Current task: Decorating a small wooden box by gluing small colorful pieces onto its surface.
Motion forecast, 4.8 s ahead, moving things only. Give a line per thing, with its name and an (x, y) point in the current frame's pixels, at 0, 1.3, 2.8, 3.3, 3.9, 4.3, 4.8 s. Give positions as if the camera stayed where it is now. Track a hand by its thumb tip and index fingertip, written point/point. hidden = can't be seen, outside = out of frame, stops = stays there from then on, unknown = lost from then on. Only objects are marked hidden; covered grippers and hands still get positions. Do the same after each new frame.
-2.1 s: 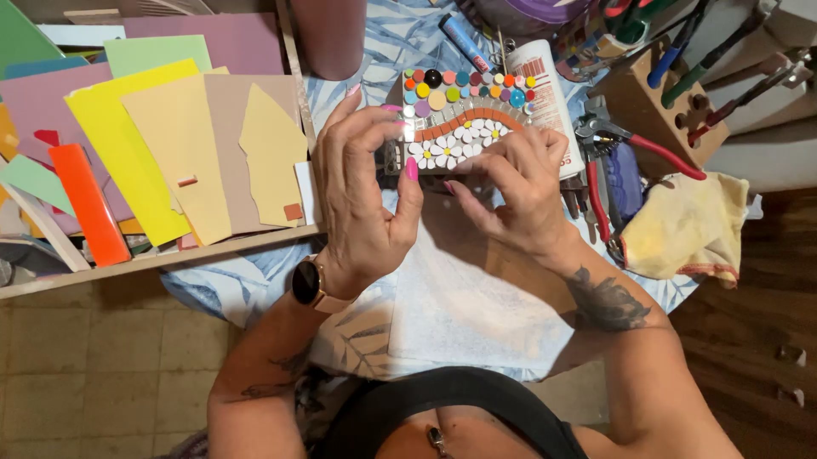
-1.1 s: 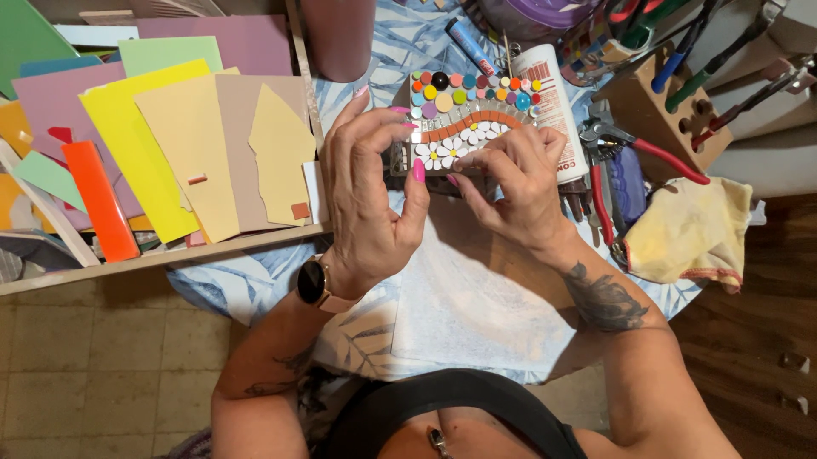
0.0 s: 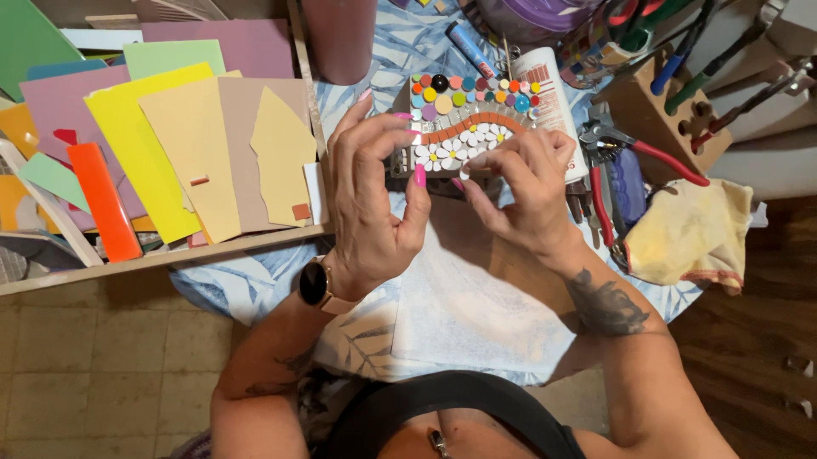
small white petal tile: (463, 175) hidden hidden (492, 312) (487, 312) (484, 317) hidden
left hand: (414, 173)/(410, 136) (512, 301)/(497, 312) (482, 359)/(482, 314) (482, 325)/(503, 302) (484, 326)/(491, 311) (478, 327)/(492, 311) (467, 345)/(467, 319)
right hand: (464, 178)/(476, 166) (513, 296)/(498, 312) (524, 315)/(519, 309) (499, 307)/(492, 317) (491, 305)/(487, 321) (488, 307)/(490, 328) (505, 309)/(510, 309)

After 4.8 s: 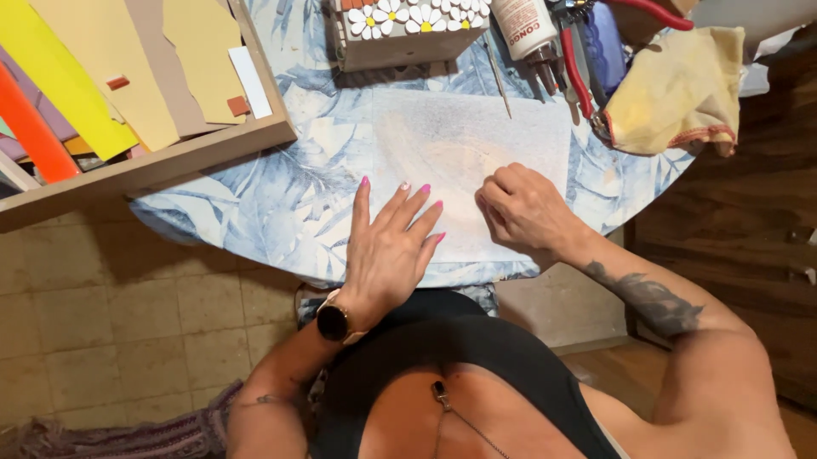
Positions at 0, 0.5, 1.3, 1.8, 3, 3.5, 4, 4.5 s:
left hand: (442, 230)/(441, 205) (441, 239)/(439, 210) (454, 208)/(455, 184) (444, 230)/(438, 200) (441, 207)/(442, 191) (429, 243)/(423, 210) (430, 251)/(422, 215) (441, 211)/(435, 181)
right hand: (482, 196)/(488, 195) (415, 154)/(427, 156) (462, 189)/(468, 208) (448, 175)/(459, 171) (451, 190)/(457, 207) (464, 206)/(466, 203) (440, 209)/(449, 198) (459, 189)/(457, 201)

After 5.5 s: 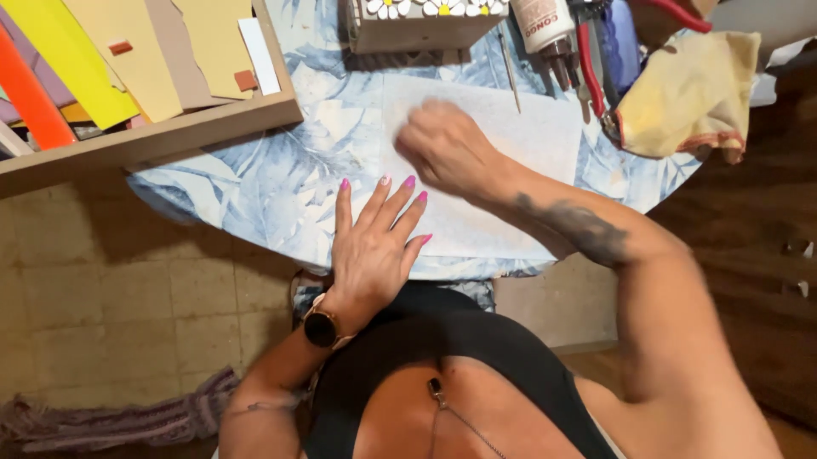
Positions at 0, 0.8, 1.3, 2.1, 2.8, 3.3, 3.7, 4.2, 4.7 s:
small white petal tile: hidden hidden (470, 199) (471, 197) (468, 205) (464, 212) (465, 211) (482, 187) (493, 107)
left hand: (429, 232)/(423, 197) (444, 250)/(424, 199) (460, 216)/(461, 171) (466, 208)/(476, 184) (467, 217)/(487, 186) (464, 224)/(486, 196) (462, 220)/(484, 192) (471, 197)/(479, 192) (493, 110)/(491, 119)
right hand: (394, 141)/(409, 145) (390, 142)/(404, 135) (480, 197)/(474, 206) (490, 197)/(467, 207) (473, 209)/(464, 237) (477, 217)/(464, 241) (473, 210)/(464, 237) (491, 187)/(487, 178) (577, 16)/outside

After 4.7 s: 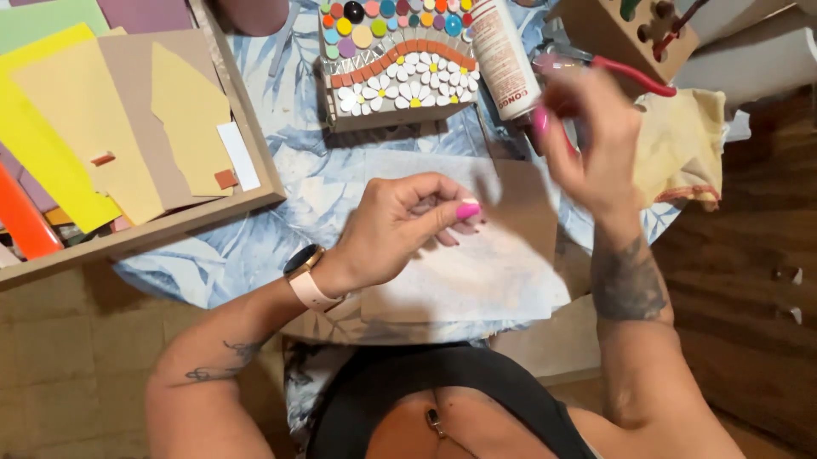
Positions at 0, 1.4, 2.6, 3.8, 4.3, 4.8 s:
small white petal tile: (471, 201) (443, 178) (438, 178) hidden hidden (401, 132)
white glue bottle: (503, 59) (660, 85) (642, 113) (490, 19) stops
left hand: (471, 207)/(471, 211) (443, 178)/(438, 179) (428, 178)/(430, 180) (429, 170)/(421, 179) (399, 154)/(398, 175) (380, 142)/(379, 149)
right hand: (547, 109)/(538, 70) (595, 163)/(608, 60) (592, 168)/(618, 87) (496, 51)/(529, 23) (422, 160)/(416, 155) (412, 133)/(414, 130)

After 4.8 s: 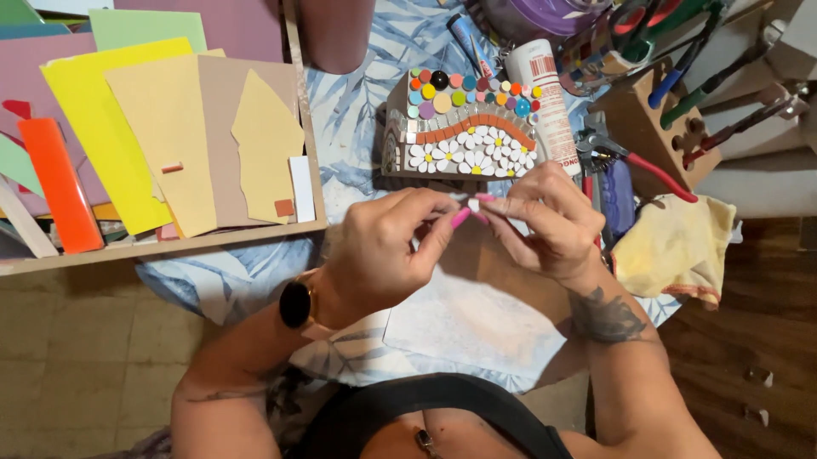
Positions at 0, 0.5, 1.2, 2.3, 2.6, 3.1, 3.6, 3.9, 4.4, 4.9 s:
small white petal tile: (474, 204) (455, 169) (451, 164) (463, 161) (462, 159) (462, 161) hidden hidden hidden hidden
left hand: (455, 211)/(451, 216) (408, 188)/(415, 126) (427, 181)/(427, 114) (463, 165)/(400, 85) (465, 174)/(403, 87) (465, 168)/(404, 86) (459, 169)/(402, 86) stops
right hand: (481, 205)/(484, 203) (456, 176)/(461, 165) (446, 173)/(463, 163) (474, 183)/(466, 161) (482, 174)/(471, 155) (486, 174)/(472, 157) (473, 175)/(458, 161) (474, 176)/(457, 161) (466, 179)/(459, 162) (465, 177)/(460, 161)

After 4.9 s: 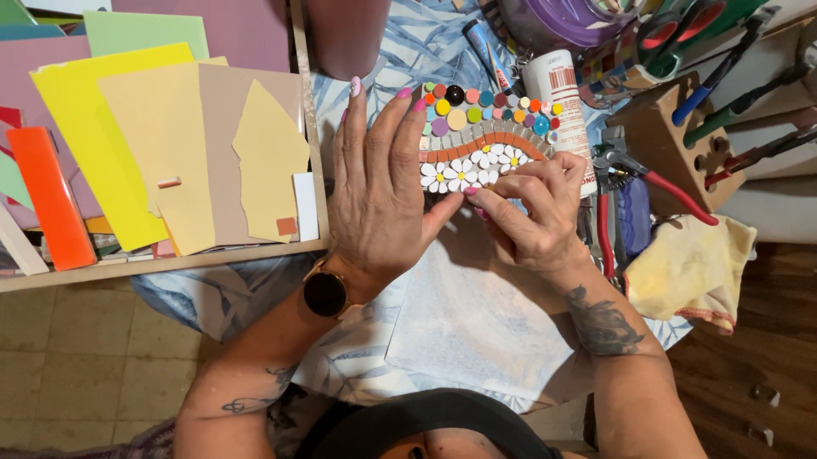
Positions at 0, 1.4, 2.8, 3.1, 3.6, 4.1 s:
left hand: (470, 191)/(418, 110) (426, 205)/(414, 216) (393, 188)/(397, 176) (390, 188)/(391, 167) (393, 189)/(397, 167) (392, 190)/(399, 168)
right hand: (479, 205)/(474, 188) (642, 149)/(621, 129) (478, 208)/(479, 190) (455, 212)/(455, 184) (450, 203)/(449, 187) (449, 199)/(448, 186)

